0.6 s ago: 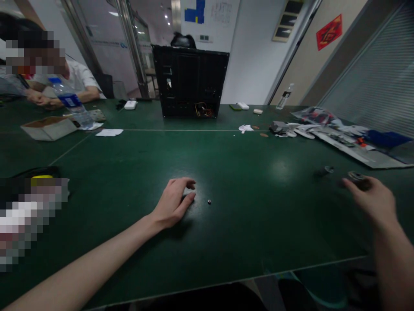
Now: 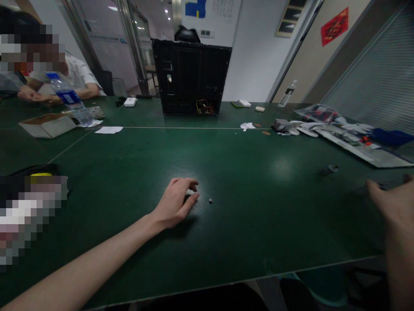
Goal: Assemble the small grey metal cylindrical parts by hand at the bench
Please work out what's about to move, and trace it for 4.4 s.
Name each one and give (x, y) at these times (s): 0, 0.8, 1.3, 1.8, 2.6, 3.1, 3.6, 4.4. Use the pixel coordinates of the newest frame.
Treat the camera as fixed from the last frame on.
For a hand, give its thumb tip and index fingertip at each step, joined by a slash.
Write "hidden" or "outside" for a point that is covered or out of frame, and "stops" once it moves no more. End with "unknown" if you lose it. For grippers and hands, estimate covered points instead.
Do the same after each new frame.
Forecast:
small metal ring piece: (210, 200) (210, 200) (212, 196) (218, 188) (222, 186) (225, 184) (221, 184) (226, 184)

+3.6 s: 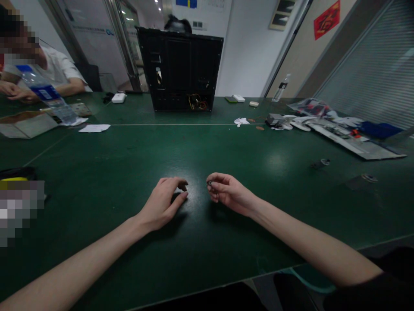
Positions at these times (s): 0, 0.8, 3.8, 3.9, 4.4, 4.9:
smaller grey metal cylinder: (323, 163) (323, 163) (323, 163) (323, 163) (269, 175) (208, 189)
right hand: (212, 185)/(208, 182) (214, 179)/(213, 191) (343, 166)/(354, 158) (332, 163)/(341, 154) (307, 162)/(311, 155) (211, 195)/(195, 176)

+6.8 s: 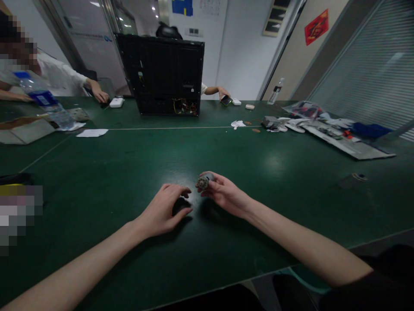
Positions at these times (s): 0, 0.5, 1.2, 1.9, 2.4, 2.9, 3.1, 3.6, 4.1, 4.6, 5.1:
smaller grey metal cylinder: (205, 181) (201, 188) (199, 190) (192, 194) stops
left hand: (190, 209)/(193, 196) (189, 208)/(193, 197) (188, 208)/(191, 194) (187, 203)/(188, 193) (189, 204)/(186, 197) (191, 207)/(186, 202) (191, 206)/(187, 199) (189, 205)/(188, 199) stops
right hand: (208, 184)/(203, 177) (202, 195)/(197, 184) (200, 198)/(194, 185) (195, 210)/(190, 193) (194, 204)/(194, 197) (194, 205)/(195, 198) (194, 206)/(196, 197) (195, 208)/(197, 197) (196, 208)/(197, 195) stops

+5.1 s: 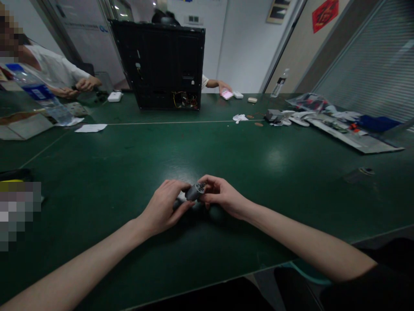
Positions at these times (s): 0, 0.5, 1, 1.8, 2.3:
right hand: (200, 202)/(198, 188) (201, 204)/(196, 185) (199, 199)/(198, 180) (194, 206)/(192, 193) (192, 207)/(190, 195)

